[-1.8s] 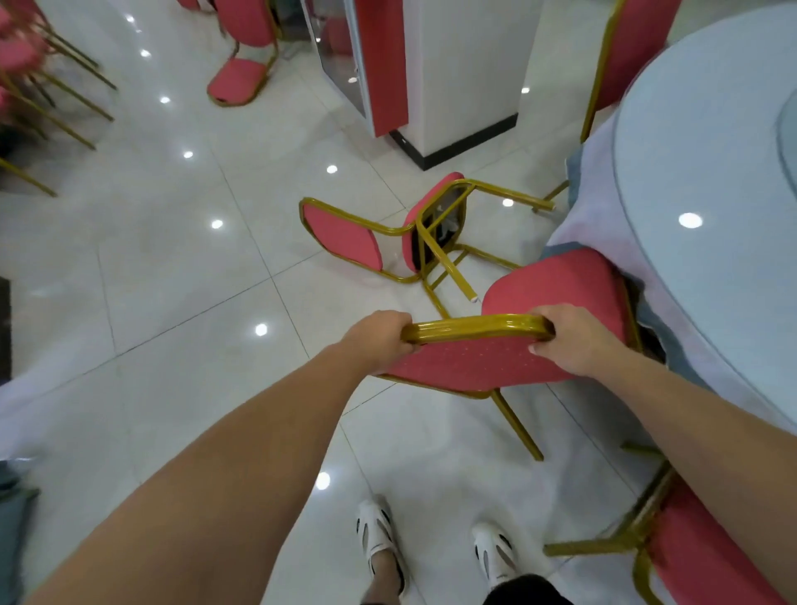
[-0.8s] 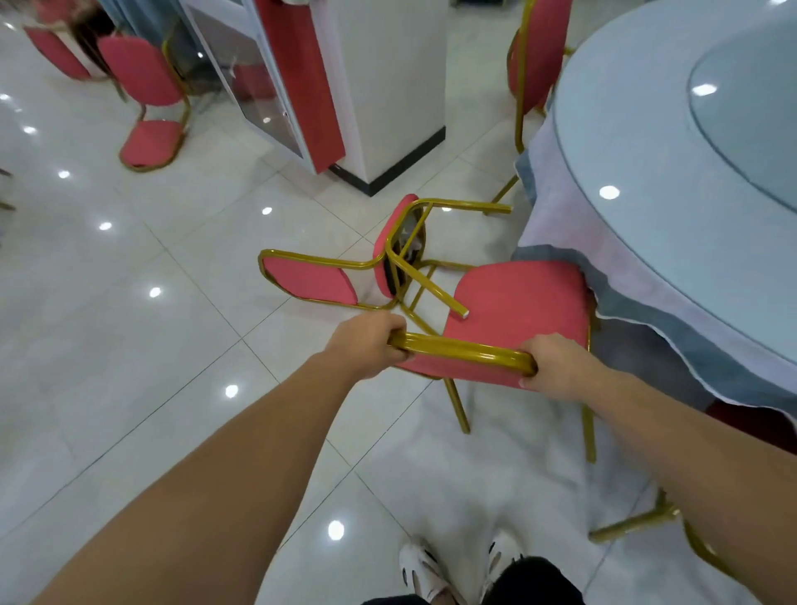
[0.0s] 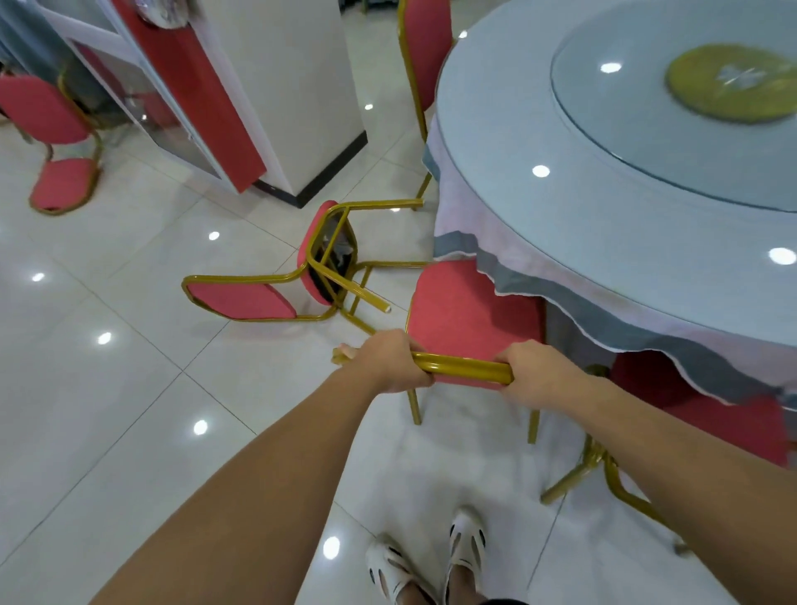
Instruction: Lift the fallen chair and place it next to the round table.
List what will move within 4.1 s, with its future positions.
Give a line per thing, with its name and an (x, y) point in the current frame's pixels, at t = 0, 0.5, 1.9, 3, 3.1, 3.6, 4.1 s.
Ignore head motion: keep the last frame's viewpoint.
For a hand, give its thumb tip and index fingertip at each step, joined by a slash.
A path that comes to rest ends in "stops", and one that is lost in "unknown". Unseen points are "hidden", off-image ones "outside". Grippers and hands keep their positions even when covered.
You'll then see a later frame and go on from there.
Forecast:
red padded chair with gold frame: (471, 334) (495, 367) (466, 356) stops
left hand: (435, 377)/(427, 375) (473, 432)/(462, 426) (179, 333)/(179, 327) (54, 236)/(62, 241) (53, 236)/(61, 241) (36, 206)/(43, 214) (96, 257)/(102, 262)
right hand: (507, 386)/(511, 388) (556, 477)/(534, 468) (256, 296)/(265, 284) (110, 209)/(121, 207) (113, 206)/(123, 203) (102, 206)/(113, 206) (141, 255)/(152, 252)

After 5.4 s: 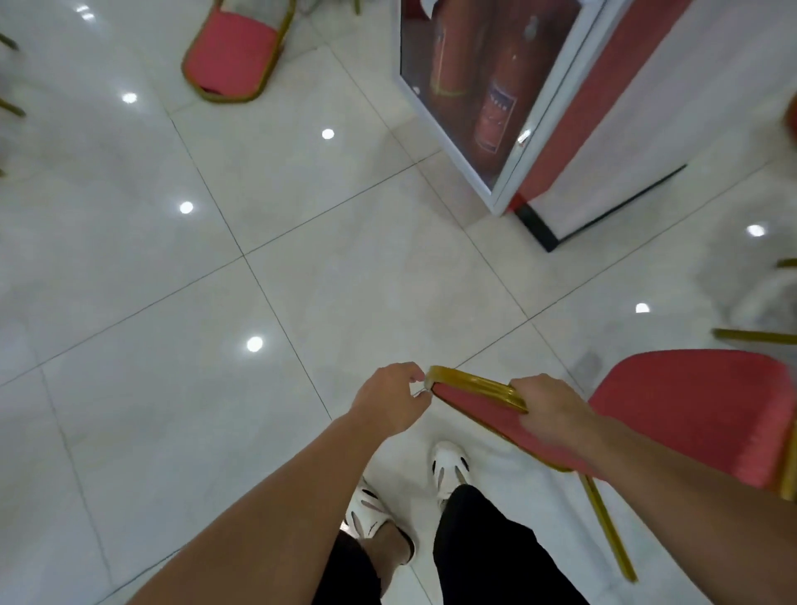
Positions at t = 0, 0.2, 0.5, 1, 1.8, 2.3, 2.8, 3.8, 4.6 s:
red padded chair with gold frame: (616, 430) (634, 421) (658, 420) (742, 436) outside outside (671, 433) (671, 433) hidden
left hand: (428, 390)/(424, 379) (492, 386)/(484, 345) (549, 378)/(535, 352) outside/(776, 346) outside outside outside outside outside
right hand: (515, 413)/(516, 412) (565, 410)/(557, 409) (684, 424)/(678, 419) outside outside outside outside outside outside

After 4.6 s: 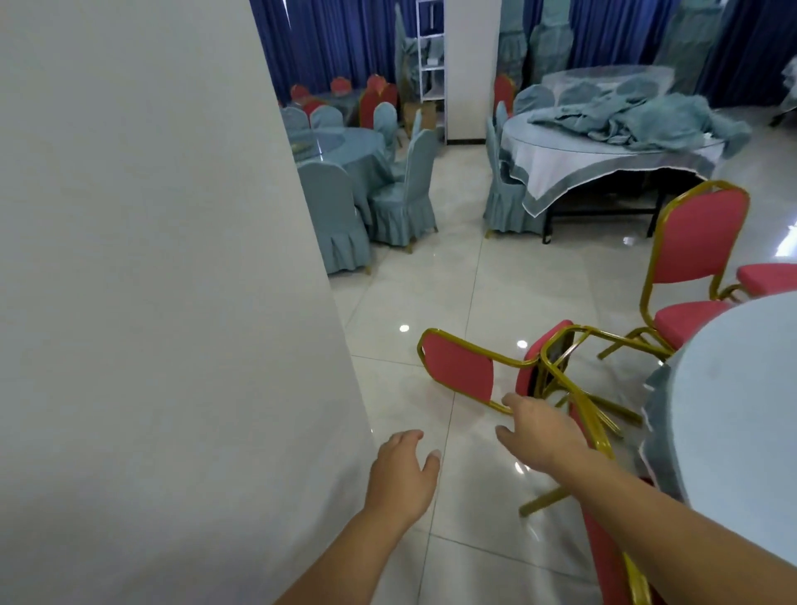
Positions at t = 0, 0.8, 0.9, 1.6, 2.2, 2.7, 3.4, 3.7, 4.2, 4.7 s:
red padded chair with gold frame: (521, 372) (521, 372) (521, 372) (521, 372) (521, 372) (521, 372) (494, 384) (499, 387) (518, 347) (514, 299)
left hand: (434, 448)/(420, 431) (480, 317)/(475, 316) (481, 310)/(475, 309) (459, 268)/(449, 268) (412, 266)/(407, 269) (392, 281)/(387, 285) (406, 326)/(403, 330) (405, 332)/(402, 335) (423, 288)/(422, 290) (440, 242)/(443, 240)
right hand: (495, 422)/(504, 401) (526, 305)/(531, 302) (529, 299)/(534, 298) (504, 263)/(506, 260) (452, 259)/(456, 258) (434, 280)/(436, 281) (426, 335)/(432, 335) (437, 337)/(437, 335) (448, 295)/(453, 295) (473, 233)/(472, 230)

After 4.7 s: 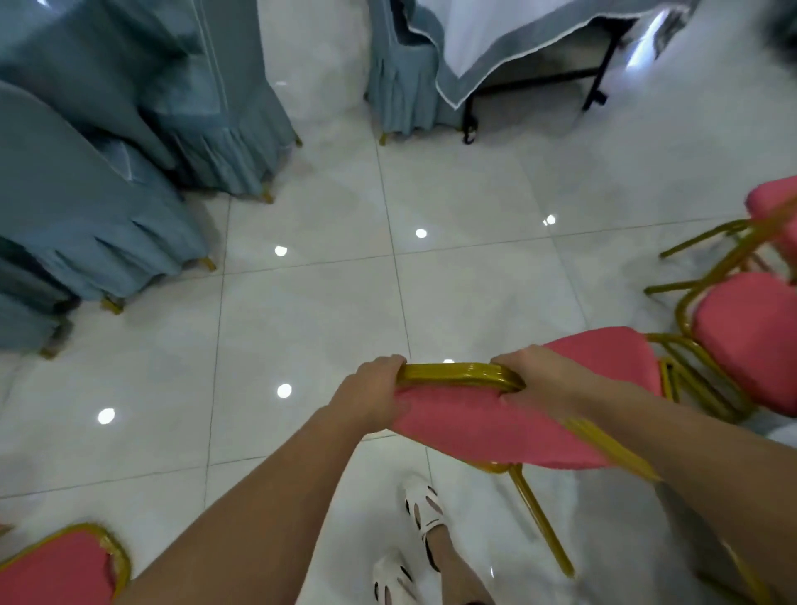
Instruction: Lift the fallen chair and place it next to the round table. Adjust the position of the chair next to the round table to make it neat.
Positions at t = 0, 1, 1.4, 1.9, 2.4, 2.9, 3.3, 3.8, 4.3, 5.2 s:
red padded chair with gold frame: (548, 412) (653, 391) (683, 403) (681, 450) (650, 469) (669, 470) (671, 464) (664, 454) (680, 474) (729, 485)
left hand: (404, 400)/(402, 372) (635, 295)/(623, 285) (770, 298)/(771, 277) outside/(793, 352) (666, 436)/(677, 426) (687, 422)/(704, 413) (701, 420)/(727, 407) (677, 417)/(671, 405) (694, 399)/(704, 430) (728, 374)/(730, 372)
right hand: (507, 399)/(506, 397) (784, 365)/outside outside (769, 547)/outside (659, 590)/(665, 567) (766, 561)/(750, 519) (734, 484)/(791, 501) (657, 468)/(685, 476) (725, 542)/(710, 523) outside

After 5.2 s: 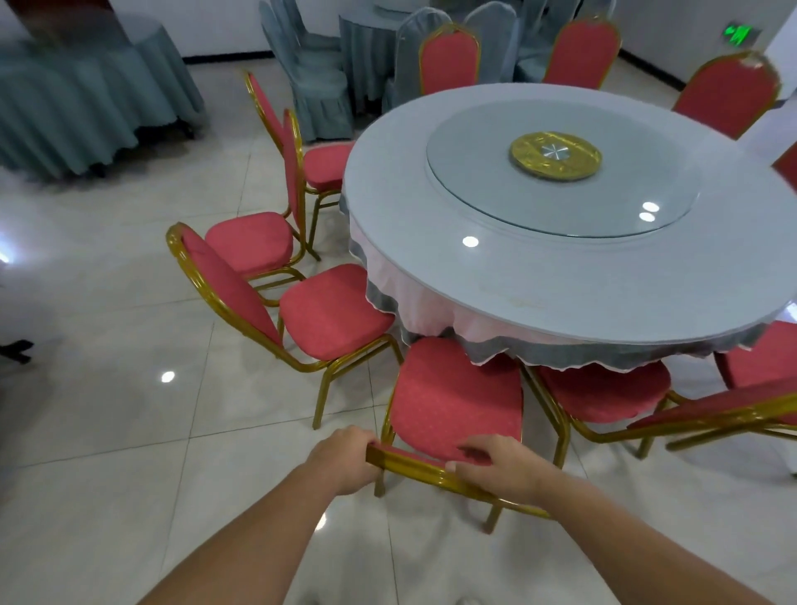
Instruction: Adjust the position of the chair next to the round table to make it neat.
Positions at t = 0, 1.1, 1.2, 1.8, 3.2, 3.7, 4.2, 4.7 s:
red padded chair with gold frame: (455, 418) (404, 370) stops
red padded chair with gold frame: (309, 312) (309, 312) (309, 312) (310, 309) (334, 326) stops
left hand: (386, 469)/(383, 462) (157, 309)/(165, 293) (152, 288)/(159, 275) (177, 247)/(189, 233) (204, 260)/(212, 260) (204, 252)/(212, 256) (174, 212)/(200, 206) (174, 163)/(185, 166)
right hand: (445, 467)/(453, 453) (201, 315)/(232, 296) (193, 300)/(220, 289) (171, 250)/(191, 251) (214, 293)/(220, 283) (212, 282)/(221, 274) (186, 202)/(219, 211) (201, 156)/(218, 160)

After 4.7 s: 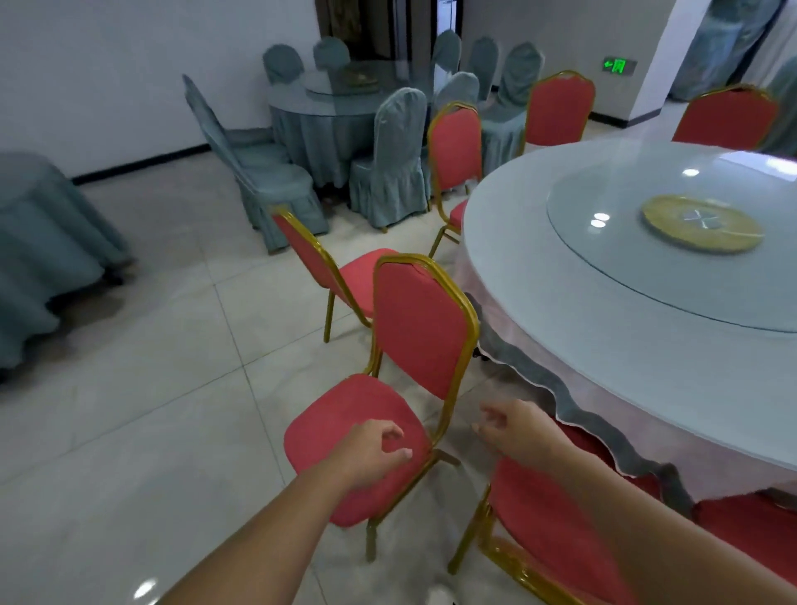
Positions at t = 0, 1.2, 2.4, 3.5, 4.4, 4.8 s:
red padded chair with gold frame: (386, 393) (397, 384) (403, 406) (382, 446) (277, 481) (276, 480)
left hand: (412, 450)/(402, 434) (395, 294)/(394, 296) (444, 274)/(396, 272) (429, 336)/(390, 317) (309, 438)/(305, 392) (299, 474)/(291, 412)
right hand: (476, 426)/(478, 411) (443, 298)/(458, 290) (449, 316)/(452, 313) (413, 391)/(413, 398) (290, 490)/(335, 457) (307, 401)/(269, 376)

